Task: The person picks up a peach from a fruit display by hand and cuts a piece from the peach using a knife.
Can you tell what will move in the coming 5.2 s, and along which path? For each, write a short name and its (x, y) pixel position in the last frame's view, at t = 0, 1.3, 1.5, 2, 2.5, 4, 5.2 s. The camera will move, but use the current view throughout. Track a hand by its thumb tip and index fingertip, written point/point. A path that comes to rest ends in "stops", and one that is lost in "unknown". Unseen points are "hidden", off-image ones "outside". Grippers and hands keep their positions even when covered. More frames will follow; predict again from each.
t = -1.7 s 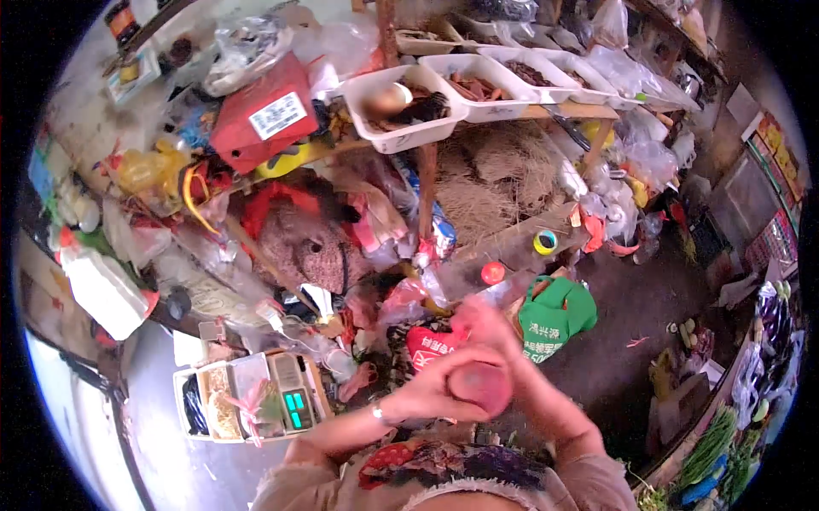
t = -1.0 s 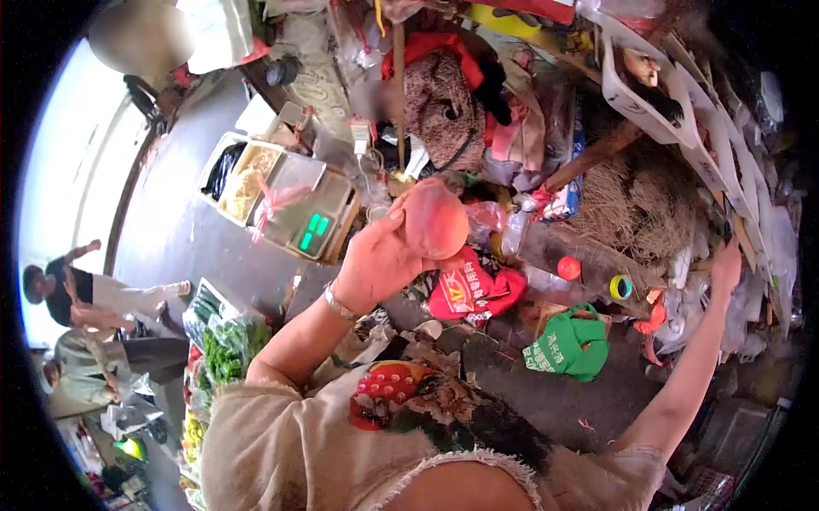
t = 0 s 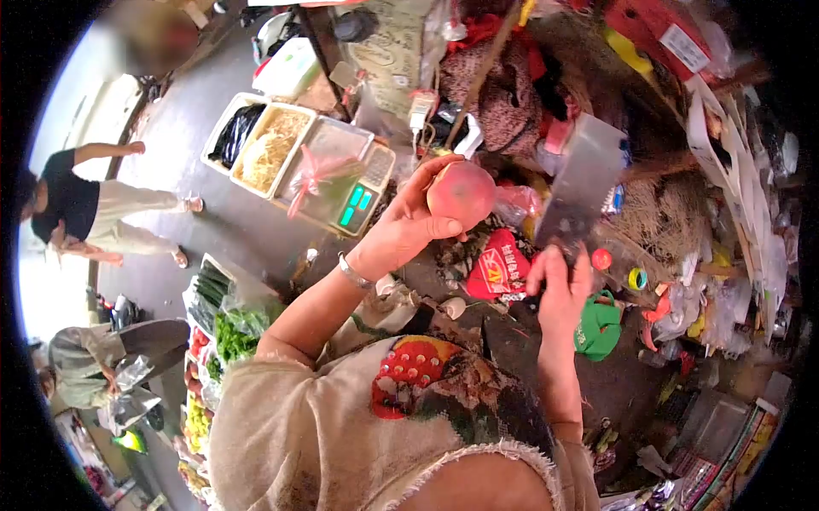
peach: (461, 195) (329, 356) (308, 363) (228, 390) (224, 403) (176, 429) (177, 454)
cleaver with black handle: (580, 189) (282, 362) (269, 371) (205, 389) (215, 421) (129, 399) (157, 434)
thin plastic bag: hidden outside outside outside (98, 290) hidden hidden
left hand: (458, 229)/(458, 159) (292, 347)/(308, 333) (276, 358)/(291, 347) (204, 382)/(216, 372) (209, 406)/(212, 393) (178, 447)/(175, 427) (175, 464)/(172, 447)
right hand: (552, 251)/(551, 243) outside outside outside (88, 298)/(92, 296) (139, 392)/(147, 391) (167, 427)/(177, 426)

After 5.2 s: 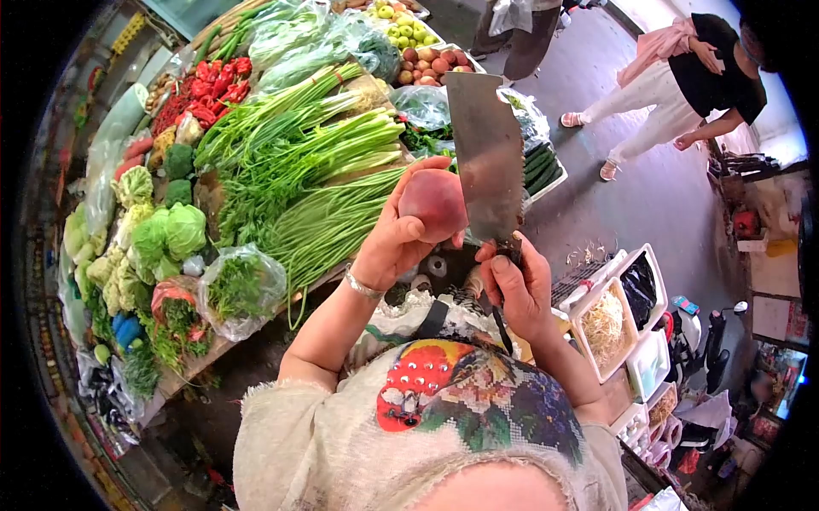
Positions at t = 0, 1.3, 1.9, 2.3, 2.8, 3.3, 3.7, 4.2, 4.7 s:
peach: (433, 204) (447, 207) (454, 209) (454, 223) (454, 228) (458, 221) (459, 210) (456, 225) (445, 238)
cleaver with black handle: (489, 164) (529, 170) (541, 174) (512, 181) (514, 192) (482, 183) (453, 214) (436, 230) (426, 222)
left hand: (424, 226)/(443, 159) (448, 248)/(454, 162) (450, 241)/(455, 177) (453, 258)/(466, 184) (466, 263)/(471, 195) (468, 255)/(465, 192) (473, 239)/(466, 180) (473, 264)/(459, 188) (467, 275)/(448, 202)
right hand: (495, 254)/(481, 256) (517, 259)/(503, 257) (525, 257)/(507, 258) (509, 261)/(496, 264) (504, 268)/(491, 271) (502, 254)/(492, 259) (491, 273)/(500, 255) (493, 291)/(501, 265) (484, 294)/(496, 275)

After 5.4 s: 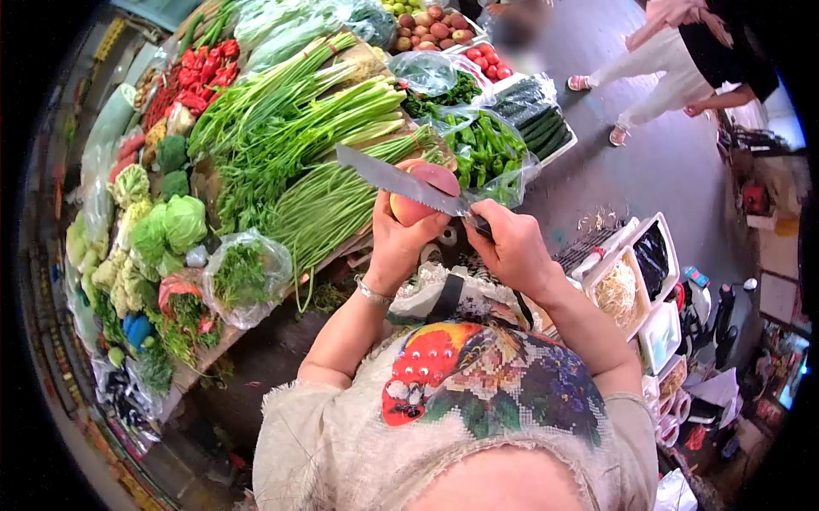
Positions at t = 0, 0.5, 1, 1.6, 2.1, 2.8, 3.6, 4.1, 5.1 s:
peach: (424, 194) (387, 193) (380, 193) (375, 179) (374, 184) (387, 192) (386, 184) (404, 193) (422, 204)
cleaver with black handle: (407, 185) (377, 182) (374, 178) (363, 164) (392, 95) (369, 122) (473, 110) (701, 102) (744, 252)
peach slice: hidden hidden hidden hidden hidden (383, 177) (440, 157) (617, 252) hidden
left hand: (449, 217)/(420, 162) (412, 205)/(382, 167) (402, 205)/(376, 168) (400, 188)/(367, 160) (402, 195)/(366, 158) (416, 207)/(380, 164) (408, 200)/(379, 155) (422, 214)/(398, 165) (440, 224)/(413, 175)
right hand: (465, 234)/(475, 216) (435, 218)/(436, 204) (427, 211)/(430, 198) (413, 200)/(425, 188) (413, 167)/(418, 158) (409, 180)/(411, 168) (456, 153)/(449, 149) (650, 214)/(614, 209) (696, 343)/(695, 347)

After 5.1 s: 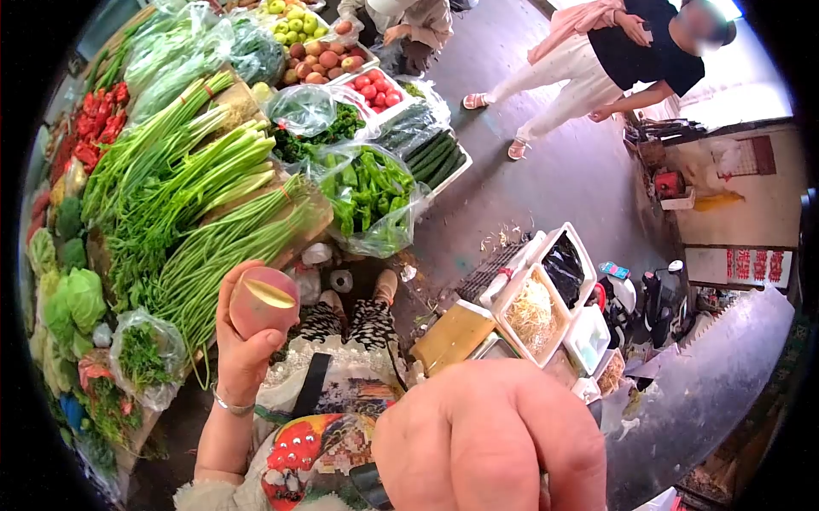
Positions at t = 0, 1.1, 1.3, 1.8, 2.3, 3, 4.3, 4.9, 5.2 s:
peach: (264, 304) (436, 217) (493, 191) (545, 173) (551, 182) (543, 191) (516, 198) (440, 201) (363, 220)
cleaver with black handle: (691, 396) (578, 222) (586, 202) (585, 189) (581, 156) (560, 165) (525, 169) (483, 145) (347, 162)
left hand: (281, 334)/(257, 263) (452, 268)/(433, 168) (509, 231)/(482, 148) (558, 194)/(532, 140) (567, 205)/(545, 152) (554, 216)/(540, 165) (526, 218)/(514, 174) (447, 220)/(452, 169) (361, 244)/(386, 185)
right hand: outside (544, 283)/(540, 284) (565, 263)/(561, 263) (587, 240)/(593, 235) (583, 219)/(573, 217) (566, 226)/(556, 223) (554, 226)/(561, 220) (499, 210)/(508, 201) (410, 230)/(414, 200)

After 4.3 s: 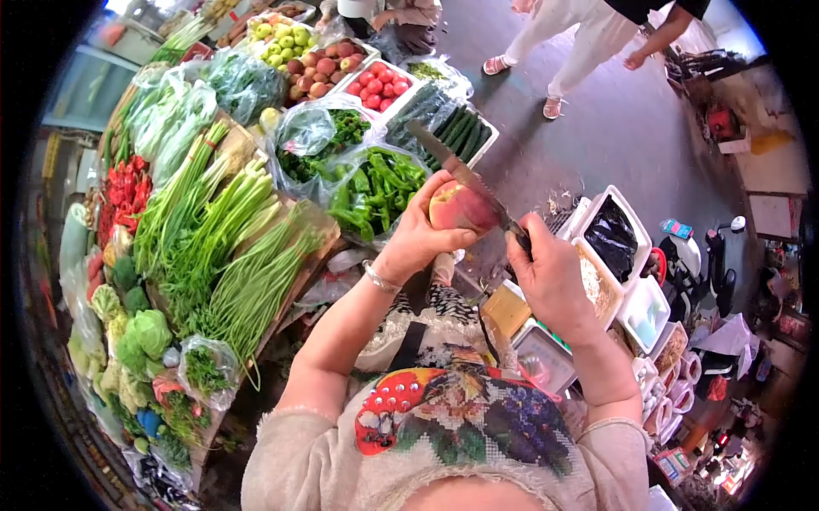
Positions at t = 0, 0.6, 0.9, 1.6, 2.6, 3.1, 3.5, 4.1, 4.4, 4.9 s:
peach: (462, 210) (337, 254) (281, 283) (276, 225) (280, 200) (281, 189) (237, 177) (234, 168) (238, 161) (239, 160)
cleaver with black handle: (461, 176) (406, 161) (287, 216) (245, 199) (249, 182) (251, 174) (216, 175) (223, 165) stops
peach slice: hidden hidden hidden (286, 214) (289, 173) (285, 173) (336, 94) (366, 72) (367, 64) (361, 62)
left hand: (469, 236)/(464, 177) (324, 285)/(360, 208) (267, 313)/(304, 240) (293, 239)/(283, 196) unknown
right hand: (508, 241)/(520, 229) (437, 231)/(450, 217) (350, 267)/(346, 240) (286, 217)/(282, 200) (296, 178)/(293, 163) (295, 174)/(290, 160) (343, 91)/(338, 87) (368, 72)/(369, 68) (367, 65)/(369, 61) (362, 63)/(364, 59)

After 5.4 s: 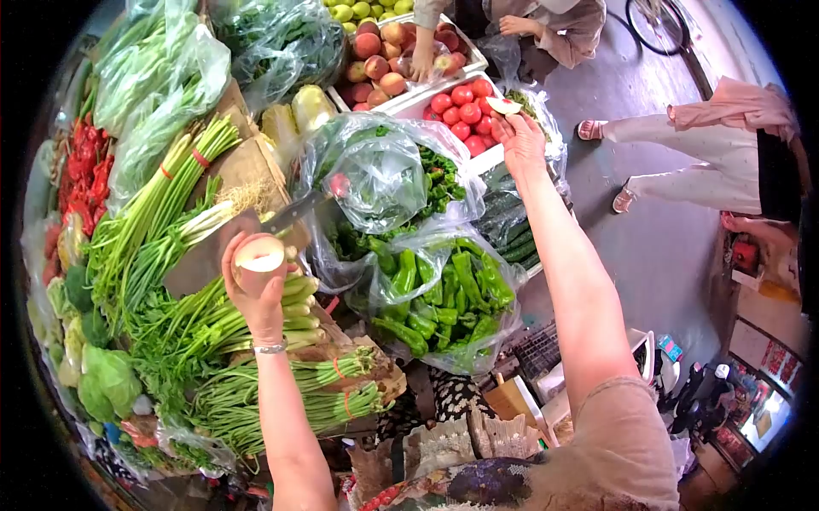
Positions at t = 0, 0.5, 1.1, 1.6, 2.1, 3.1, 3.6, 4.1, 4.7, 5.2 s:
peach: (258, 262) (260, 262) (260, 261) (260, 262) (260, 263) outside hidden outside outside outside
cleaver with black handle: (220, 252) (220, 252) (219, 250) (221, 250) (215, 255) outside hidden outside outside outside
peach slice: (503, 106) (493, 106) (510, 102) (515, 80) hidden hidden hidden hidden hidden hidden
left hand: (280, 272)/(240, 233) (280, 274)/(241, 234) (279, 275)/(240, 233) (281, 275)/(239, 234) (282, 272)/(242, 234) outside unknown
right hand: (507, 112)/(510, 103) (497, 112)/(501, 105) (510, 105)/(514, 101) (517, 110)/(525, 107) (486, 398)/(488, 379) outside outside outside outside outside

